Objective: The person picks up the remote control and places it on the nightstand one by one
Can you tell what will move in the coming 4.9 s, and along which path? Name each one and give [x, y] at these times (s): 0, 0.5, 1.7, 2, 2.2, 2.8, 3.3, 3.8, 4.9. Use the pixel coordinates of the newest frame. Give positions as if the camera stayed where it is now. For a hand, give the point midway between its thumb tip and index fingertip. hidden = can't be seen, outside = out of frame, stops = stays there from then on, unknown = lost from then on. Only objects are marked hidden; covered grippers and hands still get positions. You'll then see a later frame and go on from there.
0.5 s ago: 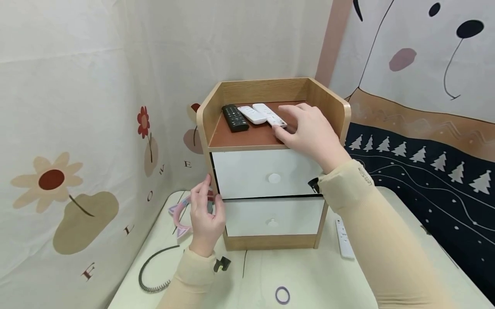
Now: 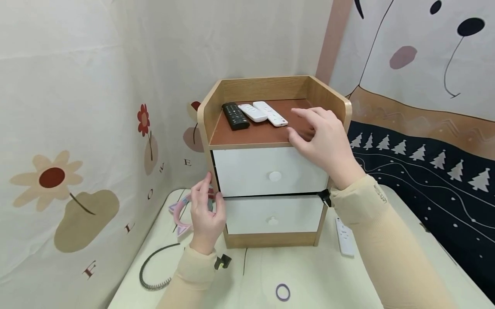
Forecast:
right hand: [284, 120] [308, 138] [341, 210] [340, 219] [338, 223] [338, 230] [337, 238] [335, 242] [339, 237]

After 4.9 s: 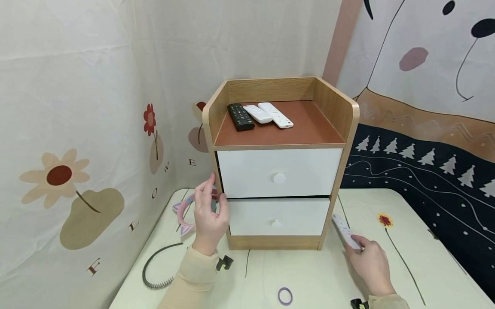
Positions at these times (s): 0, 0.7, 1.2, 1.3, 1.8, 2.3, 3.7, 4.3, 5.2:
white remote with red button: [346, 233] [362, 203] [376, 193] [371, 190] [339, 170] [329, 149] [304, 127] [297, 121] [292, 114]
right hand: [343, 241] [357, 221] [370, 216] [365, 214] [342, 192] [329, 170] [300, 134] [294, 129] [289, 119]

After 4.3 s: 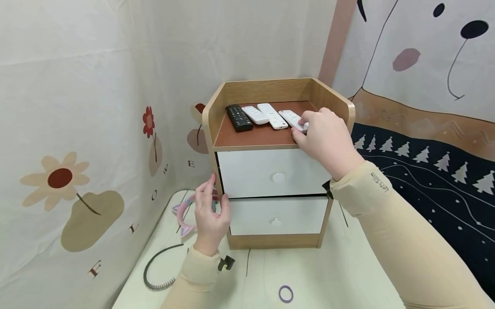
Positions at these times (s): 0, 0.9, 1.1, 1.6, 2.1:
white remote with red button: [295, 121] [290, 114] stops
right hand: [292, 129] [287, 119] [286, 117] stops

